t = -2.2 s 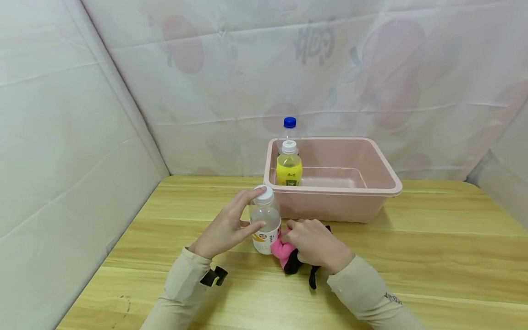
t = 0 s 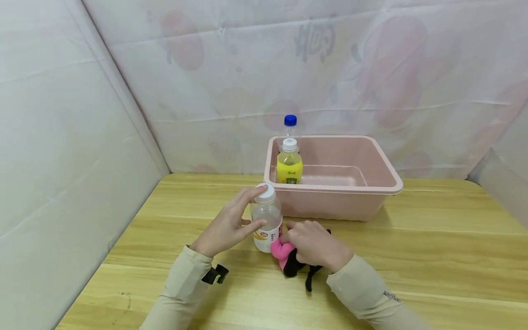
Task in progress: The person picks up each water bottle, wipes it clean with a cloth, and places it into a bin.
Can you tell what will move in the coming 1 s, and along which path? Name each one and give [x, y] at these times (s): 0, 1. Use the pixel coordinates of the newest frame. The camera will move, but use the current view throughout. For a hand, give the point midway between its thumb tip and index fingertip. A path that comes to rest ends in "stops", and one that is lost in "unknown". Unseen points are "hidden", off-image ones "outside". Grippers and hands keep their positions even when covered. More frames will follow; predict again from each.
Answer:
pink cloth with black trim: [286, 256] [289, 213]
right hand: [304, 247] [305, 211]

